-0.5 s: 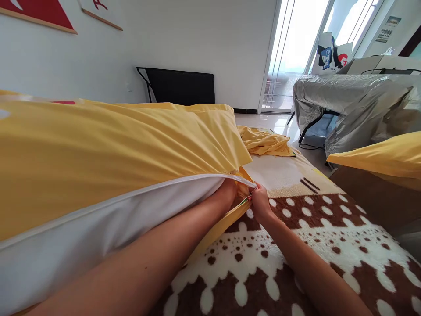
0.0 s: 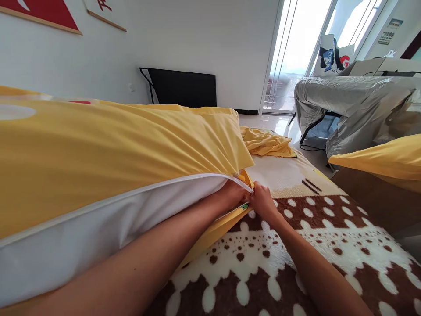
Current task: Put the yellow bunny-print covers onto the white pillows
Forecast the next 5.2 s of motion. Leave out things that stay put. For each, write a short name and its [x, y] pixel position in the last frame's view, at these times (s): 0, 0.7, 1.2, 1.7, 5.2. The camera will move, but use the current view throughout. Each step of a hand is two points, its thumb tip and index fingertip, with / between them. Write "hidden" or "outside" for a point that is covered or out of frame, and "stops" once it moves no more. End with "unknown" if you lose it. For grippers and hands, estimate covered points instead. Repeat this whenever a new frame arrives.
white pillow: [105, 228] [110, 222] [110, 223] [111, 220] [113, 223]
left hand: [246, 193]/[246, 198] [238, 200]/[248, 202] [242, 197]/[247, 201] [246, 196]/[257, 196] [253, 193]/[251, 193]
right hand: [254, 195]/[250, 194] [255, 196]/[250, 196] [250, 188]/[248, 185] [259, 193]/[253, 189] [258, 197]/[254, 200]

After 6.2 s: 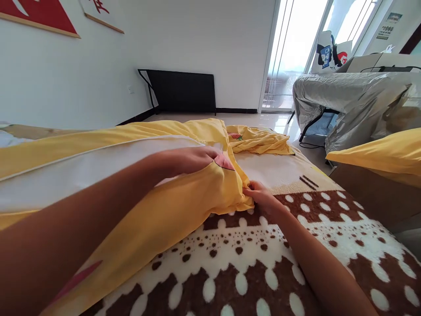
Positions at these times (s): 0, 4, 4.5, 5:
yellow bunny-print pillow cover: [145, 219] [164, 242] [161, 242] [159, 242]
white pillow: [99, 167] [176, 176] [176, 178] [177, 179]
right hand: [239, 190]/[238, 190] [334, 255]/[333, 256] unknown

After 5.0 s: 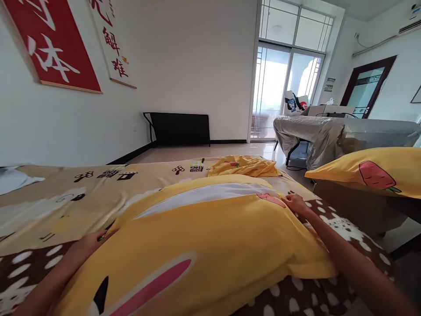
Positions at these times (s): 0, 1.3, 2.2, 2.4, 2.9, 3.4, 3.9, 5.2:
yellow bunny-print pillow cover: [194, 241] [191, 242] [195, 193] [198, 176] [204, 184] [203, 190] [201, 189] [210, 190]
white pillow: [204, 194] [208, 176] [203, 147] [201, 140] [222, 202] [211, 223] [209, 215] [218, 224]
left hand: [118, 228]/[111, 232] [137, 172]/[133, 184] [113, 113]/[108, 136] [103, 138]/[103, 164] [167, 228]/[154, 231] [152, 250]/[153, 251] [148, 242]/[152, 240] [142, 247]/[150, 244]
right hand: [279, 193]/[286, 201] [257, 167]/[264, 178] [258, 139]/[266, 148] [276, 140]/[279, 151] [273, 183]/[273, 191] [215, 235]/[213, 214] [219, 226]/[217, 221] [170, 278]/[157, 268]

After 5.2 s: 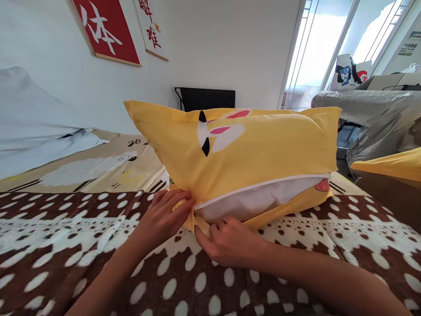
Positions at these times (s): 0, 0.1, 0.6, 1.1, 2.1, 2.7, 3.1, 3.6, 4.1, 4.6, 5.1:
yellow bunny-print pillow cover: [247, 165] [247, 165] [246, 165] [247, 165] [246, 164] [248, 163] [250, 161] [250, 163] [248, 161] [238, 155] [227, 153]
white pillow: [253, 200] [253, 200] [259, 201] [261, 201] [261, 201] [263, 198] [267, 196] [276, 198] [286, 198] [285, 179] [283, 175]
left hand: [185, 207]/[191, 205] [185, 207]/[192, 207] [185, 208]/[190, 208] [186, 208]/[190, 208] [188, 205]/[186, 208] [182, 205]/[191, 204] [188, 210]/[194, 205] [188, 209]/[197, 209] [211, 207]/[220, 201] [211, 182]/[211, 187] [224, 182]/[213, 188]
right hand: [210, 238]/[198, 227] [211, 238]/[198, 227] [201, 221]/[201, 224] [194, 221]/[197, 223] [194, 211]/[198, 214] [203, 221]/[202, 219] [206, 218]/[204, 221] [217, 215]/[214, 220] [223, 211]/[221, 215] [228, 184]/[228, 191] [243, 180]/[242, 190]

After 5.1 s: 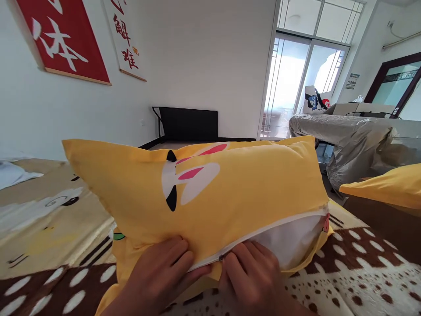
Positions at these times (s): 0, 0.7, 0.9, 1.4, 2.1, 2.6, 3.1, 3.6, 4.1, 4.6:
yellow bunny-print pillow cover: [207, 206] [223, 205] [222, 207] [222, 208] [214, 226] [209, 215] [208, 214] [204, 210] [201, 204] [207, 208]
white pillow: [289, 241] [303, 239] [303, 235] [316, 227] [263, 184] [272, 200] [285, 221] [289, 219] hidden hidden
left hand: [202, 262]/[183, 275] [234, 262]/[242, 248] [233, 259]/[241, 250] [215, 239]/[220, 251] [187, 195]/[191, 198] [171, 166]/[178, 173] [185, 237]/[190, 235] [239, 232]/[248, 235] [230, 230]/[241, 239] [257, 220]/[261, 219]
right hand: [232, 257]/[232, 281] [254, 267]/[253, 286] [254, 262]/[251, 280] [267, 234]/[266, 251] [231, 193]/[233, 201] [254, 173]/[255, 185] [253, 237]/[254, 252] [261, 242]/[260, 255] [270, 223]/[274, 239] [274, 224]/[278, 239]

